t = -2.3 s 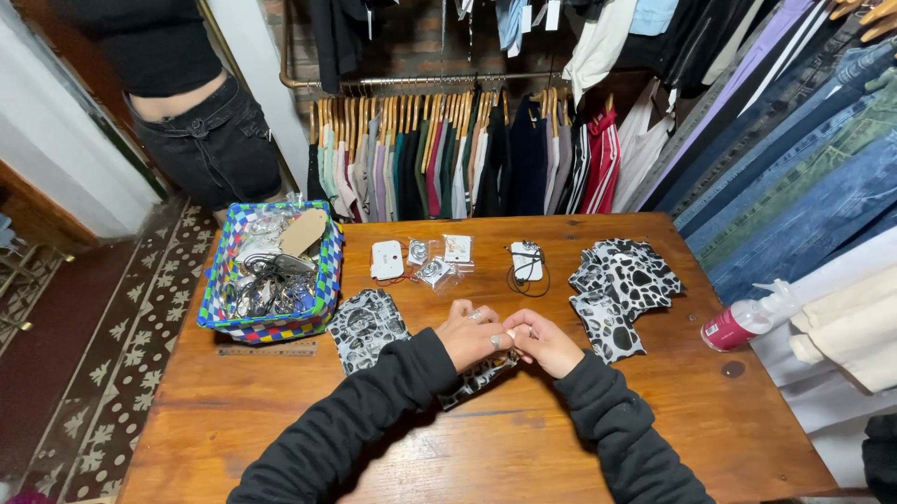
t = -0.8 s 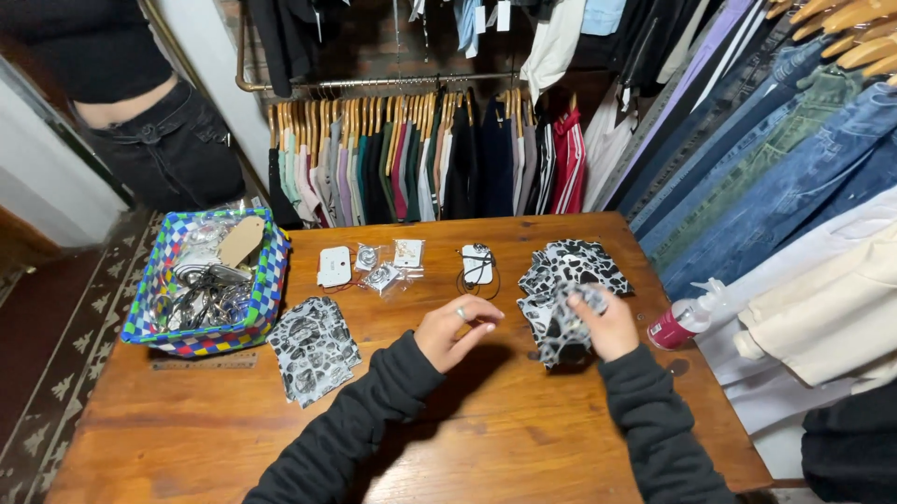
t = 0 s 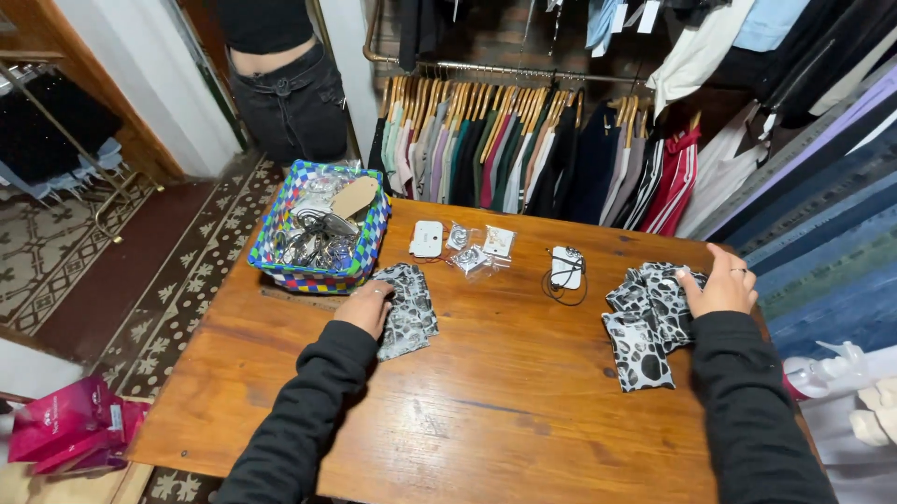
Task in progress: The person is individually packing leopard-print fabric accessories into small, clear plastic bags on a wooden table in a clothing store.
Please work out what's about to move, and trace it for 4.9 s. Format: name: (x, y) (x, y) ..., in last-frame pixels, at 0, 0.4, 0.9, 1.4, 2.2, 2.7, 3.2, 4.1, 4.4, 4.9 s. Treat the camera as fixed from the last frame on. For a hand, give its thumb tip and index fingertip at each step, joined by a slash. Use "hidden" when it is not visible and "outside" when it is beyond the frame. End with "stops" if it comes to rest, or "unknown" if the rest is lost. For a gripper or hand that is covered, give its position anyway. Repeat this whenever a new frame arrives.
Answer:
black and grey leopard-print bag: (406, 309) (406, 309) (414, 301) (419, 310) (522, 346) (520, 357) (524, 371) (512, 343) (509, 347) (524, 329)
small clear jewelry packet with yellow sticker: (469, 259) (469, 259) (466, 264) (503, 299) (518, 351) (534, 358) (550, 350) (542, 318) (533, 322) hidden
left hand: (386, 299)/(391, 288) (403, 294)/(401, 282) (402, 293)/(398, 284) (414, 293)/(411, 281) (506, 324)/(511, 304) (514, 326)/(514, 324) (524, 336)/(518, 329) (534, 325)/(531, 312) (539, 321)/(536, 313) (539, 318)/(534, 306)
right hand: (682, 271)/(711, 245) (609, 276)/(615, 255) (467, 284)/(471, 257) (508, 300)/(508, 289) (524, 352)/(527, 343) (535, 357)/(534, 347) (553, 346)/(549, 339) (552, 320)/(553, 308) (544, 319)/(545, 312) (538, 332)/(544, 323)

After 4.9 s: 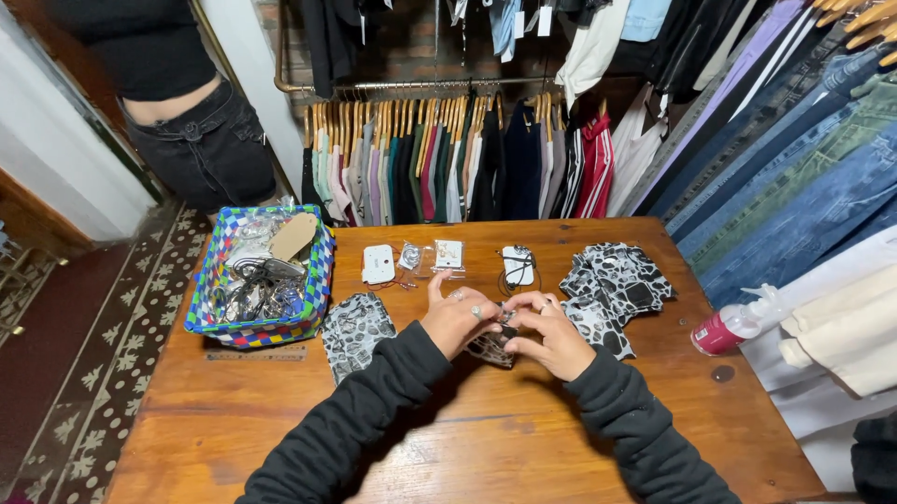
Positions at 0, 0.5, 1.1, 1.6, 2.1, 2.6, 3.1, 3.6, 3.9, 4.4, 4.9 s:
black and grey leopard-print bag: (491, 344) (548, 365) (646, 337) (652, 344) stops
white card with black cord necklace: (517, 266) (517, 266) (517, 266) (517, 266) (521, 264) (504, 296) (500, 315) (508, 287) (537, 269) (515, 320) (532, 289)
black and grey leopard-print bag: (356, 333) (356, 333) (356, 333) (356, 333) (373, 337) (452, 448) stops
left hand: (502, 327)/(495, 316) (533, 345)/(533, 345) (476, 339)/(484, 332) (351, 322)/(356, 300) (367, 307)/(369, 303) (465, 357)/(460, 338) (487, 317)/(490, 317) (530, 312)/(524, 288) (523, 308)/(522, 319) (510, 291)/(500, 283) (516, 321)/(521, 326)
right hand: (504, 342)/(508, 331) (548, 350)/(572, 314) (638, 338)/(674, 299) (553, 284)/(556, 264) (524, 262)/(527, 231) (514, 299)/(522, 277) (522, 321)/(514, 301) (533, 291)/(528, 285) (564, 276)/(563, 268) (539, 312)/(533, 307) (555, 291)/(549, 284)

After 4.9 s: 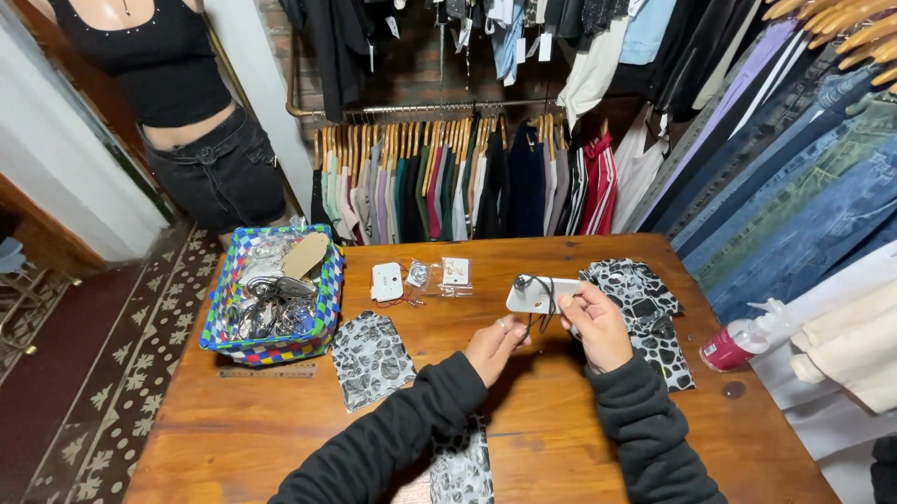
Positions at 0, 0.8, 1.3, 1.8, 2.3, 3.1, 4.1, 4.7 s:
white card with black cord necklace: (541, 295) (522, 321) (517, 301) (539, 303) (517, 290) (533, 295) (498, 334) (510, 307)
left hand: (526, 328)/(530, 334) (491, 275)/(489, 270) (521, 323)/(517, 319) (439, 307)/(447, 299) (531, 332)/(519, 313) (513, 351)/(500, 353) (483, 334)/(475, 335) (490, 336)/(501, 337)
right hand: (564, 297)/(558, 291) (541, 314)/(531, 308) (539, 298)/(534, 290) (559, 302)/(558, 295) (541, 293)/(536, 285) (555, 298)/(553, 287) (517, 329)/(513, 318) (528, 309)/(523, 304)

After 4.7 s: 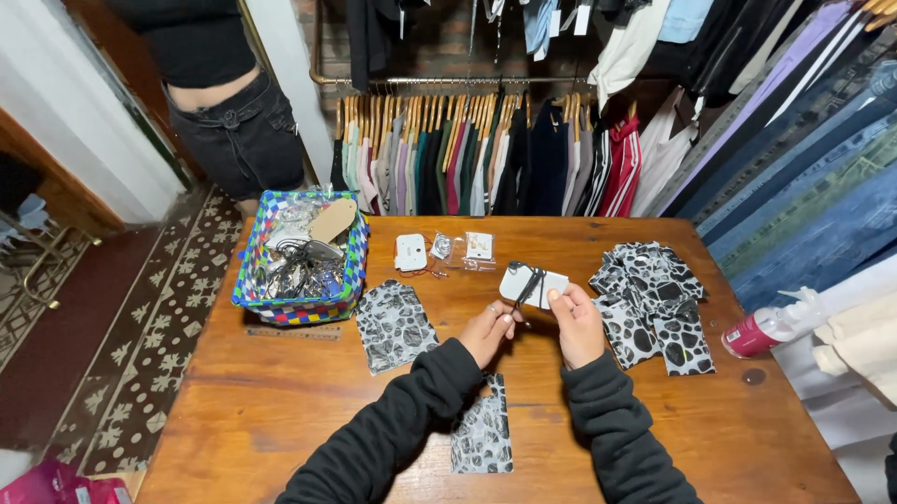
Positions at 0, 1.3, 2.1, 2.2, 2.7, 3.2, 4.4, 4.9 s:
white card with black cord necklace: (533, 287) (524, 295) (527, 313) (517, 318) (496, 337) (503, 342) (515, 328) (517, 317)
black and grey leopard-print bag: (481, 427) (481, 427) (477, 422) (477, 422) (487, 399) (472, 404) (496, 367) (494, 345)
left hand: (509, 316)/(519, 318) (497, 292)/(504, 286) (474, 380)/(467, 365) (468, 379)/(461, 372) (469, 362)/(473, 359) (477, 361)/(463, 355) (508, 350)/(497, 343) (498, 336)/(488, 337)
right hand: (551, 290)/(546, 284) (543, 295)/(539, 288) (521, 317)/(533, 302) (511, 322)/(523, 306) (490, 341)/(501, 322) (493, 352)/(492, 315) (502, 349)/(502, 322) (506, 331)/(507, 309)

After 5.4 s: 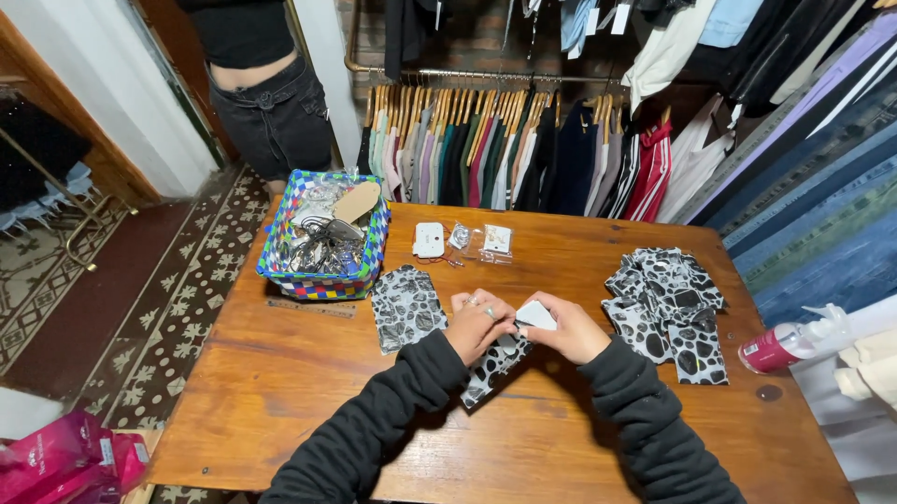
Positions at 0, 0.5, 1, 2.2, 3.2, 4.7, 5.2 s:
white card with black cord necklace: (531, 319) (528, 323) (529, 326) (528, 329) (527, 325) hidden (525, 343)
black and grey leopard-print bag: (493, 367) (492, 368) (496, 364) (502, 341) (497, 351) (510, 381) (512, 373)
left hand: (517, 327)/(512, 323) (519, 328)/(515, 322) (519, 330)/(514, 328) (497, 335)/(497, 320) (512, 315)/(511, 313) (509, 344)/(518, 336) (517, 353)/(524, 331)
right hand: (521, 332)/(520, 313) (518, 337)/(516, 325) (530, 325)/(520, 315) (539, 331)/(535, 309) (530, 331)/(533, 311) (538, 334)/(537, 333) (527, 313)/(521, 313)

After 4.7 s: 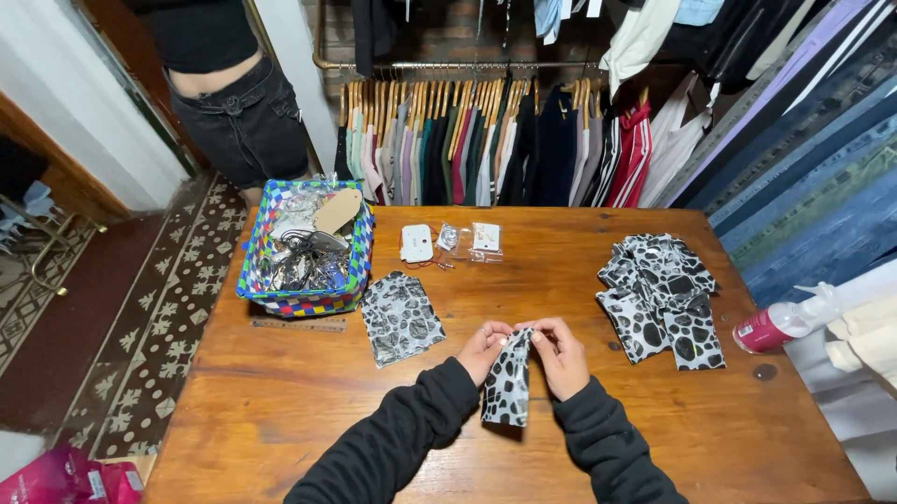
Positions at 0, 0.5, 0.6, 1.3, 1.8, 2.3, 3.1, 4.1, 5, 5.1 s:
black and grey leopard-print bag: (507, 378) (509, 369) (507, 366) (525, 356) (553, 385) (674, 344) (687, 341) stops
black and grey leopard-print bag: (401, 318) (401, 318) (401, 318) (401, 318) (401, 318) (401, 318) (435, 337) (467, 350) (475, 366) (468, 370)
clear packet with white earring card: (485, 238) (485, 238) (485, 238) (485, 238) (485, 238) (485, 238) (485, 238) (500, 262) (485, 303) (481, 311)
left hand: (504, 339)/(512, 330) (513, 349)/(518, 326) (508, 341)/(510, 308) (512, 329)/(508, 327) (548, 336)/(555, 328) (538, 341)/(546, 324) (474, 380)/(460, 334) (460, 320)/(465, 313) (467, 330)/(471, 326) (467, 330)/(468, 325)
right hand: (533, 329)/(531, 328) (520, 309)/(514, 309) (533, 312)/(524, 311) (540, 331)/(542, 334) (569, 360)/(590, 340) (673, 297)/(664, 292) (574, 279)/(577, 264) (490, 281)/(499, 254) (504, 298)/(499, 288) (501, 306)/(497, 295)

